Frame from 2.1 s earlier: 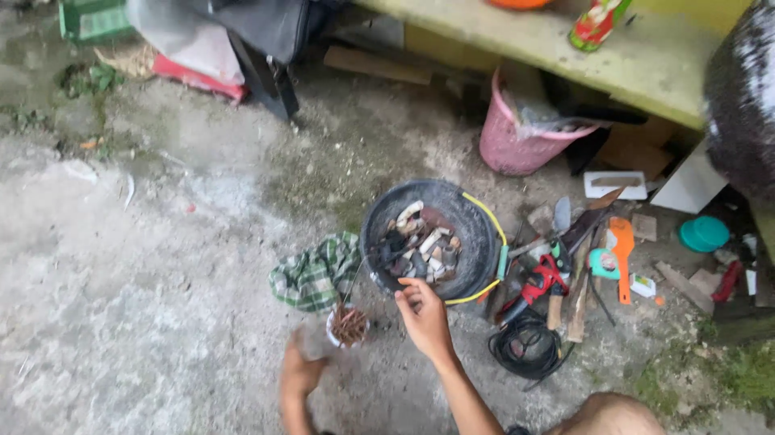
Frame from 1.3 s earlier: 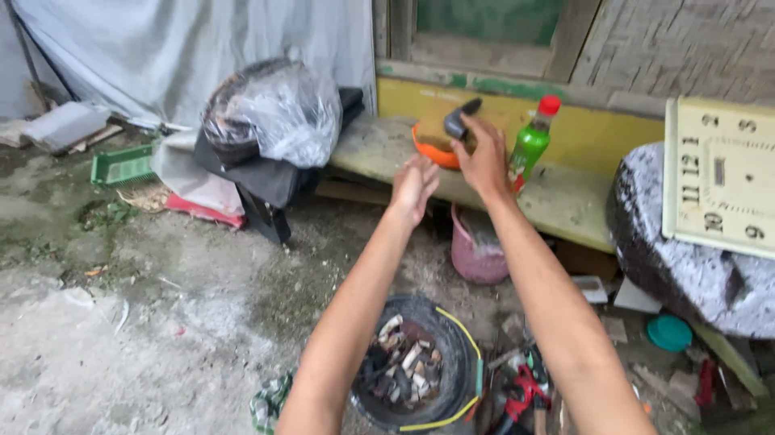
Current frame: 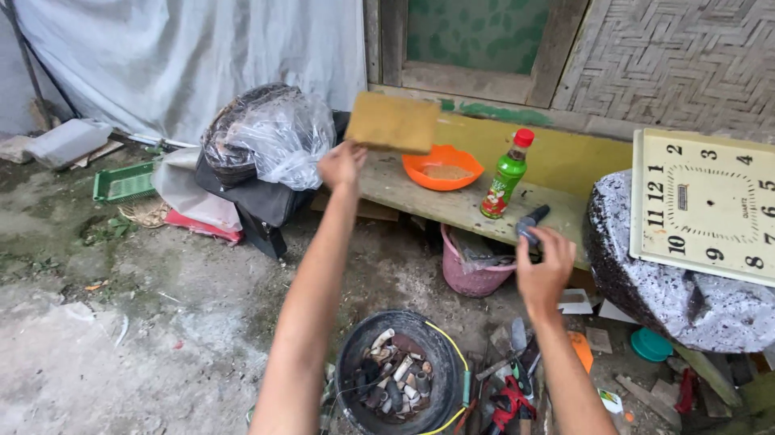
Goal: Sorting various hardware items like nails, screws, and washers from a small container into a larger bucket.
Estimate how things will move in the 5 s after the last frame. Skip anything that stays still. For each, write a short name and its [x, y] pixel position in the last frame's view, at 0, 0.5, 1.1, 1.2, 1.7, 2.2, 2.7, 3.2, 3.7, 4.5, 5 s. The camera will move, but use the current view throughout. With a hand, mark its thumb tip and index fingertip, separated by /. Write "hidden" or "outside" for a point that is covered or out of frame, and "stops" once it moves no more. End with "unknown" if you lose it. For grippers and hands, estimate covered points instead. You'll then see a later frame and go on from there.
orange plastic bowl with grains: [442, 168] [435, 171] [441, 178] [438, 178] [432, 181] [423, 195] [417, 240] [334, 305] [274, 339] [276, 349] [282, 360]
yellow-brown rectangular slab: [392, 122] [363, 164] [370, 174] [362, 179] [362, 179] [362, 179] [362, 179] hidden hidden hidden hidden
left hand: [350, 141]/[353, 140] [343, 185]/[334, 191] [370, 190]/[355, 199] [370, 189]/[354, 203] [410, 198]/[416, 202] [404, 202]/[394, 190] [387, 244]/[384, 228] [327, 326]/[321, 305] [250, 351]/[252, 338] [258, 348]/[280, 340] [262, 353]/[288, 349]
right hand: [523, 239]/[532, 229] [443, 194]/[444, 181] [446, 203]/[446, 196] [445, 204]/[445, 197] [437, 210]/[436, 202] [445, 225]/[449, 215] [470, 251]/[470, 233] [424, 311]/[415, 298] [324, 379]/[331, 360] [395, 379]/[401, 360] [401, 361]/[400, 359]

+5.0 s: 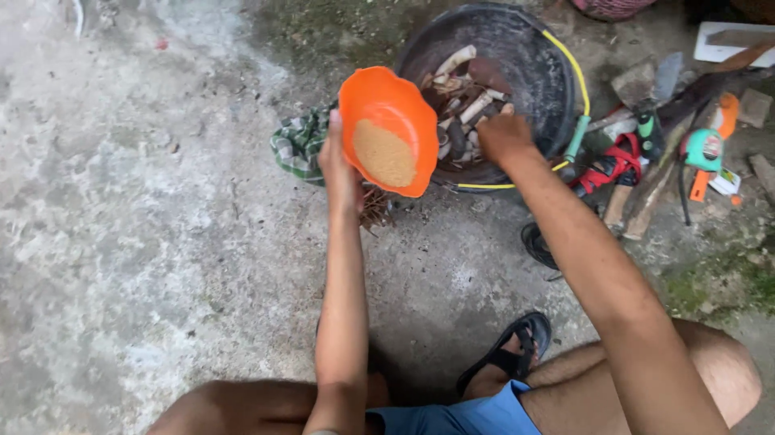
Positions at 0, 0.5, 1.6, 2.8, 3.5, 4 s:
orange plastic bowl with grains: [387, 130] [381, 139] [395, 143] [393, 151] [386, 148] [379, 146]
short rusty nail: hidden hidden [440, 103] [386, 150] [384, 149] [377, 146]
left hand: [331, 117]/[359, 113] [321, 134]/[348, 125] [338, 134]/[364, 131] [334, 138]/[362, 134] [328, 137]/[356, 129] [320, 136]/[352, 131]
right hand: [489, 138]/[486, 136] [455, 168]/[455, 164] [428, 111]/[436, 78] [441, 169]/[443, 164] [503, 146]/[504, 140] [502, 118]/[499, 121]

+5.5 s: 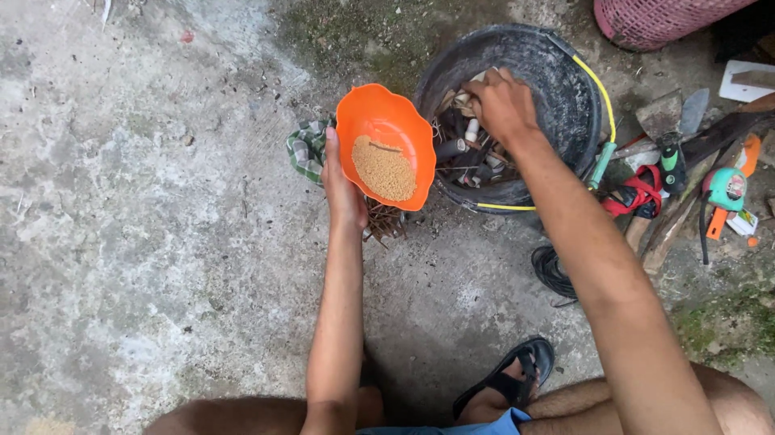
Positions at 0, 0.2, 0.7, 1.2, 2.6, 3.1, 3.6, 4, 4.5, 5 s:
orange plastic bowl with grains: [385, 146] [388, 147] [402, 149] [397, 131] [413, 148] [391, 150] [390, 154] [405, 146] [407, 146] [374, 144]
short rusty nail: [385, 147] [387, 148] [397, 149] [390, 136] [407, 149] [390, 152] [386, 155] [398, 149] [396, 148] [362, 145]
bent rusty nail: hidden hidden [404, 141] [393, 151] [407, 165] [392, 168] [388, 172] [400, 164] [401, 166] [375, 163]
long thin rusty nail: hidden hidden hidden hidden hidden hidden hidden [468, 60] [425, 146] [399, 144]
long rusty nail: hidden hidden hidden hidden hidden hidden hidden [463, 59] [429, 100] [384, 164]
left hand: [327, 136]/[355, 128] [329, 134]/[359, 128] [344, 134]/[369, 129] [336, 125]/[362, 118] [352, 143]/[377, 130] [330, 149]/[355, 132] [329, 152]/[356, 139] [343, 145]/[370, 135] [346, 145]/[370, 137] [320, 150]/[336, 135]
right hand: [473, 102]/[465, 88] [475, 99]/[467, 94] [435, 118]/[434, 98] [456, 132]/[456, 126] [433, 99]/[440, 98] [446, 123]/[460, 109] [442, 95]/[460, 89] [494, 67]/[492, 61] [454, 102]/[455, 89] [444, 90]/[442, 84]

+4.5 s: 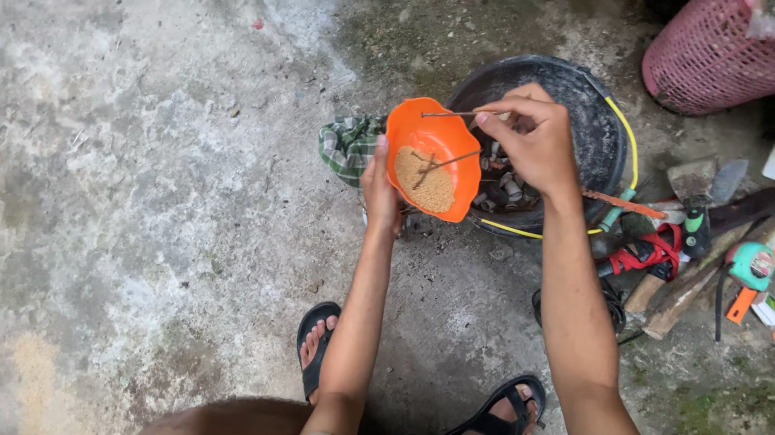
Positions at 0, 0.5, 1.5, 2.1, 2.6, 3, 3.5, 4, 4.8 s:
orange plastic bowl with grains: [434, 158] [404, 150] [401, 151] [412, 150] stops
short rusty nail: [423, 158] [393, 148] [394, 147] [404, 145] stops
bent rusty nail: [424, 175] [401, 166] [397, 166] [406, 165] stops
long thin rusty nail: [449, 162] [426, 155] [422, 165] [433, 165] [426, 167] [423, 166] [423, 167] [423, 169] [429, 170]
long rusty nail: [458, 114] [408, 169] [402, 170] [411, 169] stops
rusty nail: hidden hidden hidden [444, 139] [393, 162] stops
left hand: [378, 144]/[402, 145] [355, 141]/[373, 136] [364, 156]/[355, 125] [374, 154]/[366, 124] [371, 156]/[362, 126] [367, 156]/[359, 126] [368, 155]/[360, 126] stops
right hand: [480, 119]/[483, 108] [477, 117]/[477, 113] [457, 152]/[461, 142] [454, 102]/[460, 102] [473, 150]/[498, 141] [496, 133]/[519, 127] [480, 141]/[481, 136] [489, 156]/[489, 147] [527, 85]/[537, 79]

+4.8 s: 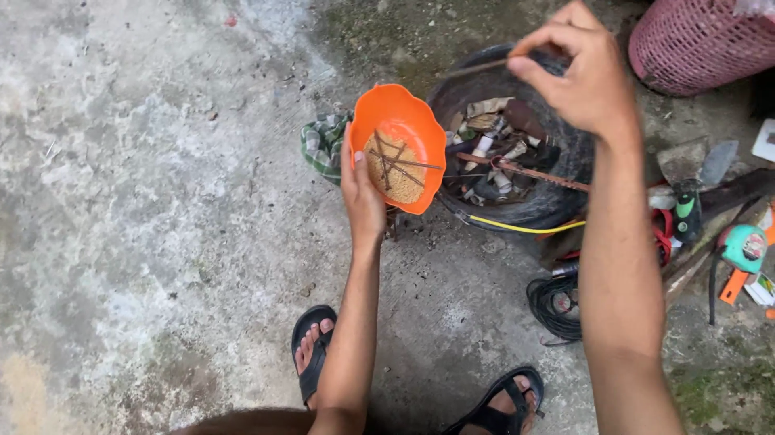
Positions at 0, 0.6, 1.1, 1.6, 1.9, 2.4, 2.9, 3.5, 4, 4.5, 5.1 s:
orange plastic bowl with grains: [397, 147] [397, 144] [404, 149] [401, 148] [412, 146] [406, 147] [403, 149] [402, 149] [379, 145] [383, 145] [387, 148]
bent rusty nail: [392, 163] [395, 161] [399, 164] [396, 165] [404, 162] [399, 164] [397, 165] [396, 163] [376, 164] stops
rusty nail: [475, 69] [403, 156] [408, 158] [405, 158] [415, 156] [410, 158] [407, 159] [406, 158] [387, 157] [389, 158] [394, 159]
small curved rusty nail: hidden hidden hidden [499, 150] [496, 92] [419, 151] [418, 152] [415, 151] [394, 149] [397, 149] [403, 152]
left hand: [356, 152]/[349, 124] [359, 148]/[352, 121] [365, 152]/[358, 124] [362, 151]/[355, 124] [371, 150]/[364, 122] [366, 150]/[359, 124] [365, 151]/[358, 125] [362, 151]/[355, 124] [340, 153]/[335, 126] [341, 153]/[334, 126] [347, 153]/[342, 127]
right hand: [514, 72]/[524, 65] [517, 111]/[513, 102] [522, 137]/[512, 131] [514, 141]/[510, 134] [499, 93]/[498, 76] [501, 94]/[501, 86] [525, 143]/[532, 127] [526, 138]/[526, 134] [527, 156]/[534, 143] [529, 147]/[539, 139] [513, 130]/[549, 120]

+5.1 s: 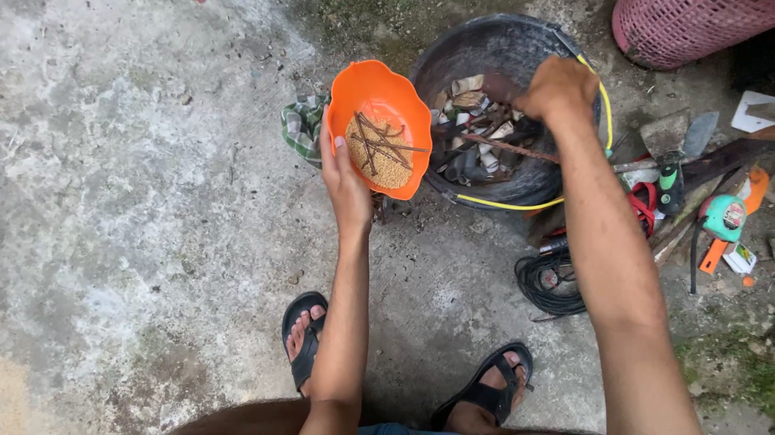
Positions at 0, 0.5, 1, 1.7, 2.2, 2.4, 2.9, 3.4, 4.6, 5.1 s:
orange plastic bowl with grains: [379, 129] [388, 130] [383, 130] [387, 131] [388, 132] [408, 135] [388, 134] stops
rusty orange hacksaw blade: [527, 152] [511, 146] [489, 137] [506, 134] stops
short rusty nail: [373, 127] [383, 127] [378, 128] [377, 127] [379, 128] [399, 132] [381, 130] stops
bent rusty nail: [374, 149] [382, 152] [378, 151] [380, 150] [382, 151] [401, 154] [383, 152] [387, 150] [390, 152] [384, 154]
long thin rusty nail: [403, 147] [410, 150] [400, 157] [402, 159] [401, 159] [421, 163] [404, 161] [406, 161] [410, 162] [405, 166]
long rusty nail: [380, 151] [390, 153] [386, 152] [387, 152] [389, 152] [408, 156] [390, 154] stops
rusty nail: [366, 144] [374, 145] [371, 145] [372, 146] [374, 146] [391, 149] [374, 148] stops
rusty nail: [386, 141] [395, 143] [392, 146] [393, 145] [395, 147] [414, 150] [396, 148] stops
small rusty nail: hidden [408, 112] [402, 126] [403, 126] [405, 127] [423, 131] [409, 131] [412, 130] [415, 130] [411, 136]
left hand: [337, 136]/[330, 108] [347, 137]/[339, 108] [343, 137]/[337, 110] [345, 137]/[337, 109] [347, 138]/[338, 110] [366, 140]/[357, 111] [347, 140]/[339, 110] [350, 137]/[341, 109] [354, 140]/[343, 113] [347, 143]/[337, 113]
right hand: [508, 106]/[544, 94] [440, 121]/[441, 107] [523, 160]/[525, 154] [522, 160]/[523, 159] [523, 169]/[529, 161] [483, 128]/[489, 113] [505, 144]/[504, 141] [522, 178]/[516, 173] [525, 170]/[528, 157] [479, 84]/[500, 76]

